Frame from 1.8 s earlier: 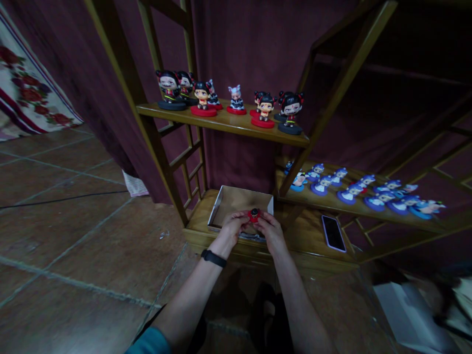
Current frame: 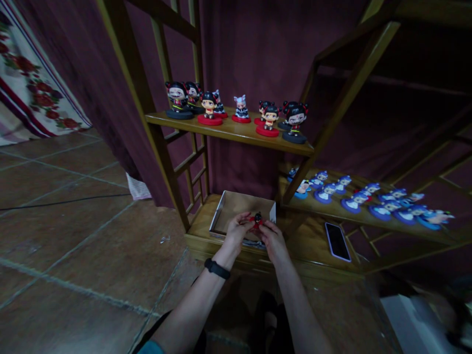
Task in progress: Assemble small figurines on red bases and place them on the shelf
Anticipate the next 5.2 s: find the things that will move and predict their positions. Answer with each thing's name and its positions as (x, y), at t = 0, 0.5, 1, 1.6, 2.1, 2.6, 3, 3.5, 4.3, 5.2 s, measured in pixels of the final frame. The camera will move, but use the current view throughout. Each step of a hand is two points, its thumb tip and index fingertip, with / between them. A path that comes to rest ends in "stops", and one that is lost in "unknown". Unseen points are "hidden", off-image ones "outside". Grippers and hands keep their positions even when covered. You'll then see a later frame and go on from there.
left hand: (256, 222)/(251, 214) (253, 223)/(252, 223) (252, 224)/(251, 223) (255, 222)/(254, 221) (251, 217)/(251, 220) (253, 224)/(253, 222) (252, 224)/(254, 222) (258, 226)/(257, 221) (254, 229)/(259, 217) (259, 229)/(262, 217)

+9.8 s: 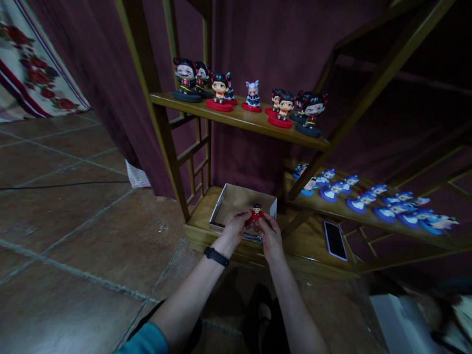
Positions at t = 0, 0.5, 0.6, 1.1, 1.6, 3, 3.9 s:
small black-haired figurine on a red base: (257, 212) (257, 212) (257, 212) (257, 213) (256, 213) (261, 215) (265, 222)
left hand: (254, 213)/(253, 213) (256, 214)/(255, 212) (257, 215)/(255, 212) (258, 215)/(255, 213) (259, 215)/(257, 213) (258, 222)/(261, 212) (256, 223)/(261, 216)

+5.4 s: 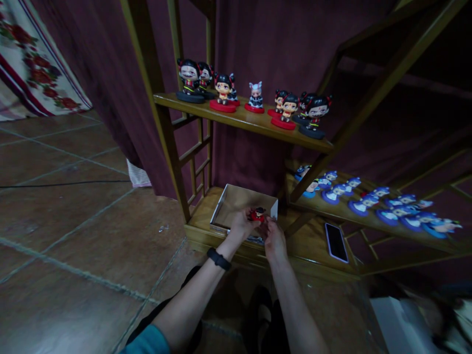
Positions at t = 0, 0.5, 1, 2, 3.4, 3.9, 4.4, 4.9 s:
right hand: (269, 221)/(268, 218) (260, 221)/(261, 218) stops

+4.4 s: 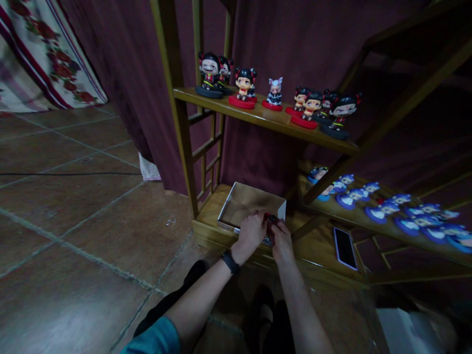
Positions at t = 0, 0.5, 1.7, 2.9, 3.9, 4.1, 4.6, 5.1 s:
small black-haired figurine on a red base: (271, 219) hidden hidden (264, 214) (264, 213) (263, 213) (265, 215) (267, 215)

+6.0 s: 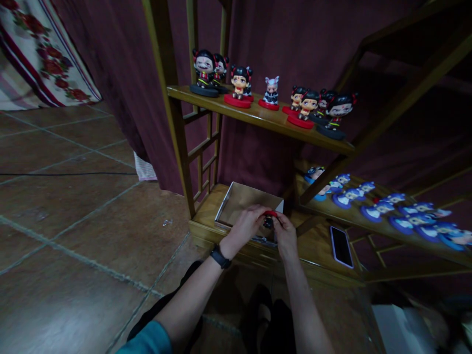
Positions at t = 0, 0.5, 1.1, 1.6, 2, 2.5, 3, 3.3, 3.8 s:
small black-haired figurine on a red base: (270, 217) (269, 219) (267, 218) (264, 215) (259, 216) (254, 215) (257, 213) (256, 213) (261, 216)
left hand: (266, 218)/(275, 213) (264, 219)/(274, 215) (264, 218)/(271, 213) (266, 217)/(267, 213) (260, 221)/(262, 220) (251, 219)/(256, 218) (252, 216)/(256, 214) (256, 222)/(263, 213) (257, 222)/(262, 214)
right hand: (273, 219)/(272, 213) (272, 220)/(271, 213) (272, 219)/(271, 214) (268, 219)/(267, 214) (262, 220)/(259, 214) (255, 218)/(254, 214) (257, 218)/(258, 214) (260, 218)/(261, 215) (261, 221)/(262, 217)

